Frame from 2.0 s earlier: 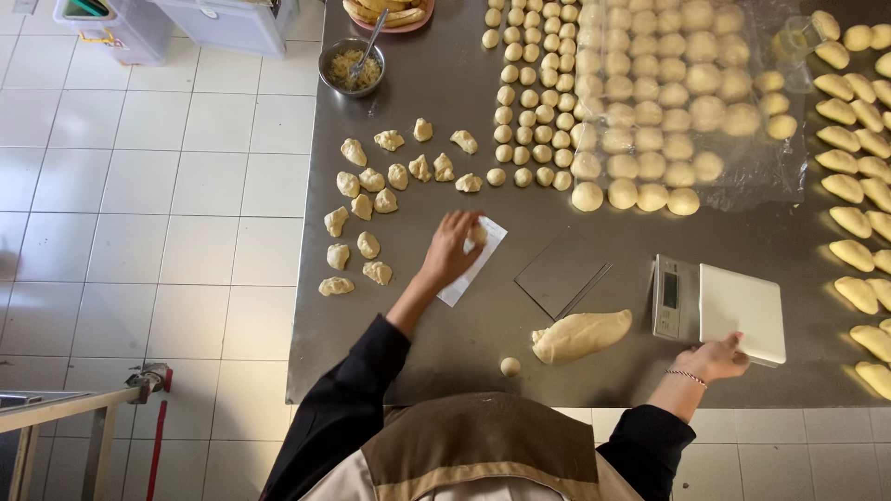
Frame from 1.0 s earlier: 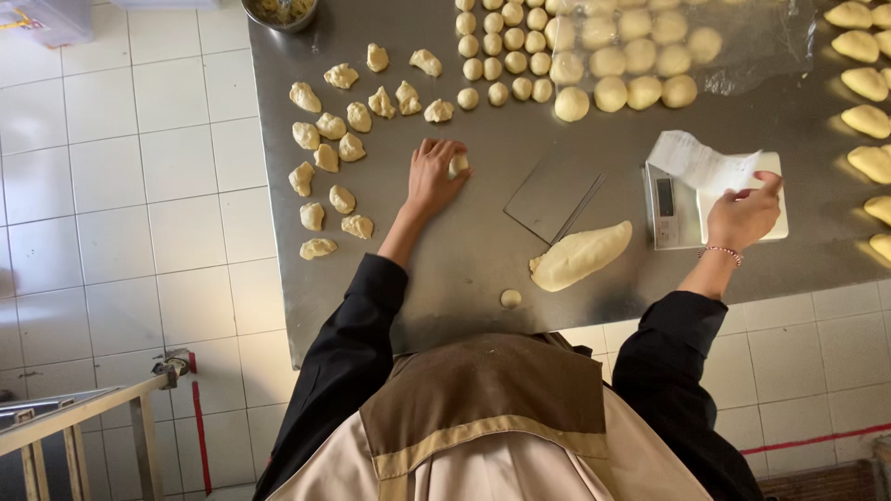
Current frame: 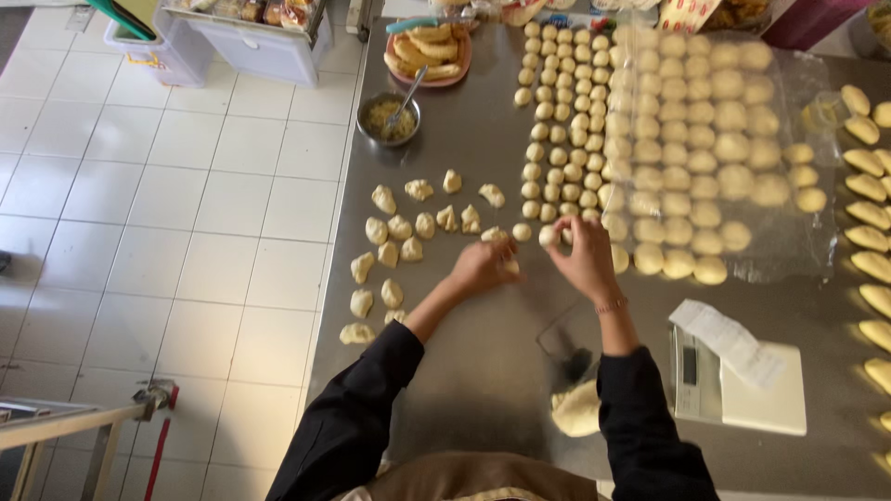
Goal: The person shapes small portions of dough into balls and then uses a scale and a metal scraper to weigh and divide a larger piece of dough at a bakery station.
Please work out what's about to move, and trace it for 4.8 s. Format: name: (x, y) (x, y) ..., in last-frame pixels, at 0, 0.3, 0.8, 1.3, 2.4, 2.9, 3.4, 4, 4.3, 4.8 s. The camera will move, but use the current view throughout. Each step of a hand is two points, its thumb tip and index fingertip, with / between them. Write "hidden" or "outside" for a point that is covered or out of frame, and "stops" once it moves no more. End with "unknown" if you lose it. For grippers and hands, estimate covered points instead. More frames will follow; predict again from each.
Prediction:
small dough ball: (510, 264) (490, 144) (501, 121) (510, 101) (504, 133) stops
small dough ball: (548, 235) (515, 123) (506, 111) stops
small dough portion: (493, 235) (493, 235) (493, 235) (493, 235) (495, 296) (507, 298) (478, 267) (483, 290) (479, 295) (494, 277)
small dough portion: (471, 218) (471, 218) (471, 218) (471, 218) (439, 284) (428, 332) (416, 307) (433, 324) (445, 325) (424, 313)
left hand: (517, 278)/(512, 253) (500, 153)/(494, 136) (503, 140)/(502, 122) (508, 127)/(507, 112) (456, 289)/(454, 282) (450, 330)/(448, 326) (432, 306)/(430, 310) (451, 316)/(446, 319) (457, 321)/(450, 325) (442, 310)/(436, 312)
right hand: (545, 243)/(557, 229) (511, 132)/(525, 123) (533, 106)/(525, 104) (532, 132)/(526, 127) (486, 296)/(495, 289) (487, 289)/(488, 288) (463, 273)/(463, 266) (470, 283)/(473, 274) (468, 292)/(470, 283) (476, 272)/(477, 262)

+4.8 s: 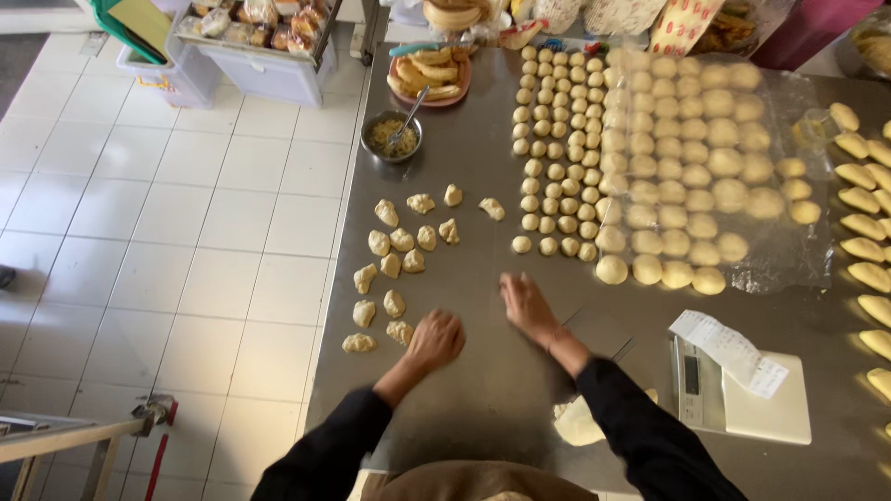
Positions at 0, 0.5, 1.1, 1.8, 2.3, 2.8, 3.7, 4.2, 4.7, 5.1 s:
small dough portion: (517, 295) (494, 272) (521, 288) (527, 285) (521, 302) (524, 156) stops
small dough portion: (443, 331) (477, 313) (453, 325) (449, 318) (467, 333) (512, 172) (519, 177) stops
small dough portion: (491, 207) (491, 207) (491, 207) (491, 207) (491, 207) (491, 220) (490, 243) (496, 308) (519, 293) (516, 290)
small dough portion: (448, 231) (448, 231) (448, 231) (448, 231) (448, 231) (448, 231) (454, 243) (460, 359) (448, 351) (452, 344)
left hand: (461, 329)/(455, 331) (492, 318)/(485, 321) (477, 320)/(468, 324) (470, 316)/(464, 324) (482, 336)/(463, 310) (516, 179)/(510, 155) (467, 252)/(471, 241) (480, 366)/(476, 360) (471, 347)/(463, 351) (472, 344)/(463, 347)
right hand: (497, 290)/(498, 279) (483, 277)/(485, 264) (502, 287)/(501, 276) (508, 285)/(507, 278) (511, 317)/(515, 296) (518, 164)/(530, 149) (497, 247)/(492, 236) (487, 305)/(490, 300) (500, 300)/(503, 296) (498, 290)/(504, 286)

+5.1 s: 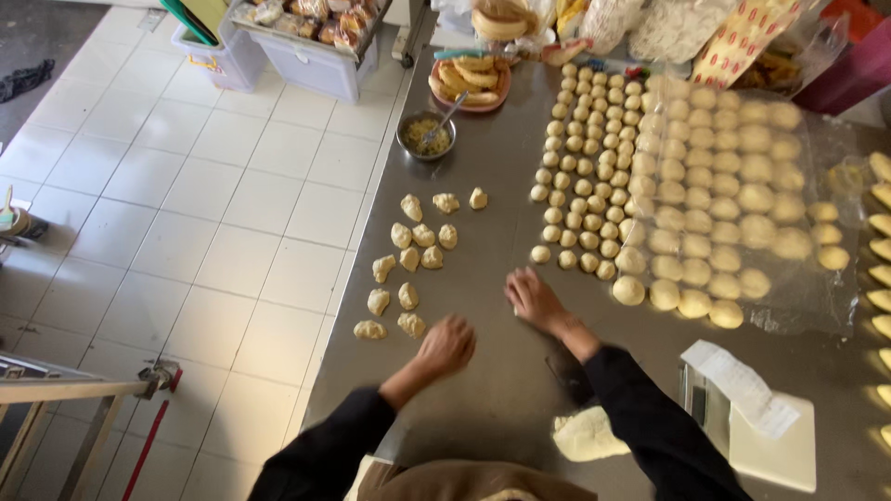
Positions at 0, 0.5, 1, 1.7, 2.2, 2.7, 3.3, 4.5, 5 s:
small dough portion: (522, 289) (497, 275) (502, 304) (500, 270) (520, 302) (534, 183) (531, 191) stops
small dough portion: (454, 337) (482, 324) (469, 349) (477, 300) (484, 351) (523, 200) (525, 212) stops
small dough portion: (479, 199) (479, 199) (479, 199) (479, 199) (479, 199) (479, 199) (469, 191) (525, 294) (520, 277)
small dough portion: (448, 235) (448, 235) (448, 235) (448, 235) (448, 235) (448, 235) (440, 225) (455, 352) (471, 312)
left hand: (474, 340)/(465, 341) (501, 324)/(492, 329) (490, 354)/(476, 360) (500, 304)/(490, 304) (489, 363)/(488, 343) (528, 213)/(526, 194) (455, 230)/(453, 211) (486, 354)/(477, 354) (490, 310)/(482, 315)
right hand: (505, 288)/(510, 285) (481, 271)/(486, 266) (486, 310)/(490, 302) (481, 270)/(488, 267) (510, 314)/(512, 303) (530, 203)/(536, 186) (464, 196)/(464, 177) (512, 292)/(514, 288) (508, 265)/(513, 264)

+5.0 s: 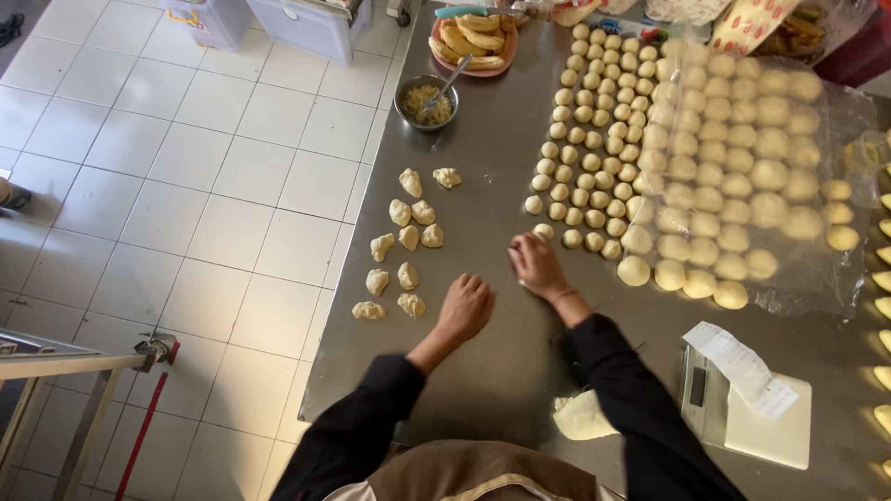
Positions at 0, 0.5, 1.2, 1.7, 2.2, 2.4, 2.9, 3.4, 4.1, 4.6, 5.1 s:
small dough portion: (523, 262) (500, 271) (506, 256) (505, 283) (529, 283) (530, 280) (531, 224) (524, 224) stops
small dough portion: (472, 296) (484, 316) (480, 299) (475, 322) (464, 322) (466, 317) (466, 323) (451, 325) (572, 55) outside (559, 21)
small dough portion: (447, 177) (447, 177) (447, 177) (447, 177) (447, 177) (447, 177) (447, 177) (447, 177) (447, 177) (447, 177) (450, 147)
small dough portion: (411, 303) (411, 303) (411, 303) (411, 303) (411, 303) (411, 303) (411, 303) (411, 303) (411, 303) (415, 284) (420, 267)
left hand: (491, 295)/(483, 299) (498, 315)/(487, 321) (494, 293)/(485, 302) (492, 316)/(481, 324) (488, 317)/(473, 328) (488, 312)/(475, 323) (488, 318)/(474, 330) (442, 311)/(436, 301) (402, 310)/(395, 295) (405, 309)/(396, 292) (429, 293)/(426, 278)
right hand: (512, 250)/(516, 248) (488, 273)/(491, 267) (493, 259)/(495, 253) (495, 284)/(501, 279) (516, 297)/(529, 263) (524, 294)/(530, 271) (523, 231)/(532, 221) (467, 335)/(466, 292) (557, 60)/(568, 60) (556, 19)/(557, 2) (451, 169)/(449, 152)

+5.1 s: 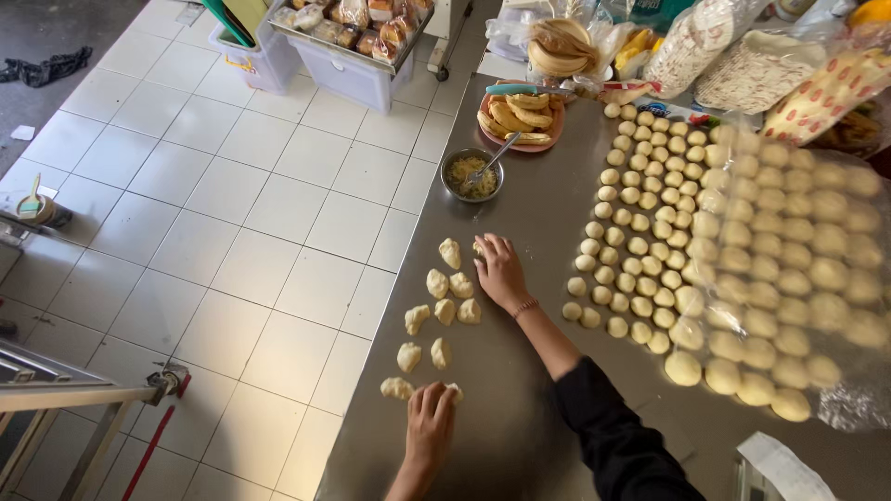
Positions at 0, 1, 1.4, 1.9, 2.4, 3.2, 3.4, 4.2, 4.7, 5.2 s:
small dough portion: (480, 248) (555, 409) (553, 409) (525, 403) (549, 451) (554, 429) (535, 376) (533, 382) (550, 422) (525, 333)
small dough portion: (451, 394) (458, 475) (466, 450) (497, 448) (472, 488) (461, 460) (495, 410) (500, 414) (481, 436) (520, 389)
left hand: (452, 401)/(449, 384) (478, 437)/(472, 432) (485, 418)/(475, 419) (512, 412)/(504, 414) (494, 454)/(481, 458) (484, 436)/(478, 439) (510, 394)/(503, 397) (509, 388)/(502, 396) (499, 436)/(491, 412) (528, 388)/(527, 367)
right hand: (475, 261)/(474, 243) (537, 366)/(540, 361) (533, 368)/(537, 367) (512, 380)/(511, 375) (523, 419)/(526, 411) (526, 413)/(527, 403) (521, 355)/(525, 346) (517, 365)/(521, 354) (520, 403)/(521, 382) (518, 326)/(519, 305)

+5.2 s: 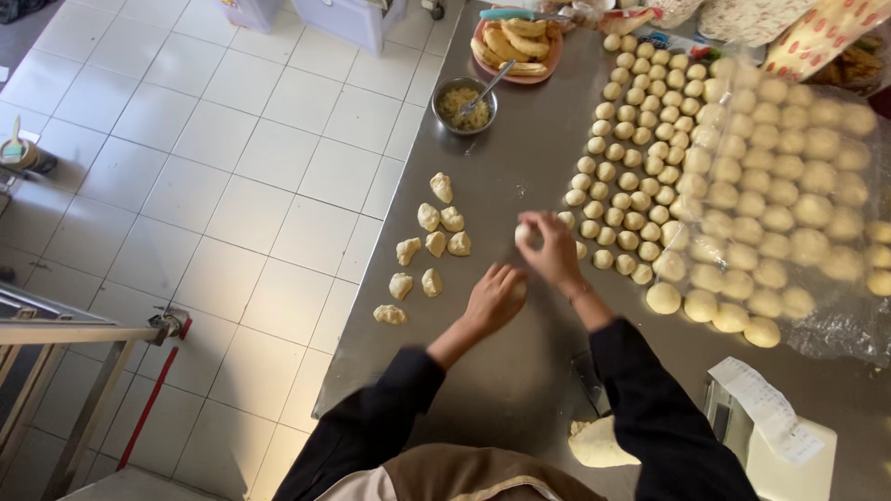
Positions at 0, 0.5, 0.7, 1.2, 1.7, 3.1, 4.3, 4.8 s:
small dough portion: (459, 244) (461, 253) (512, 318) (511, 392) (529, 349) (529, 391) (518, 391) (548, 285)
small dough portion: (432, 283) (425, 290) (429, 346) (424, 377) (445, 320) (432, 343) (450, 356) (488, 275)
left hand: (523, 297)/(525, 278) (448, 293)/(444, 282) (455, 346)/(445, 333) (451, 377)/(446, 369) (465, 326)/(459, 321) (462, 337)/(452, 344) (462, 363)/(446, 334) (455, 298)/(442, 275)
right hand: (520, 241)/(523, 220) (462, 250)/(464, 245) (515, 317)/(519, 311) (504, 376)/(513, 376) (520, 335)/(530, 337) (517, 369)/(520, 367) (507, 384)/(530, 370) (493, 267)/(503, 249)

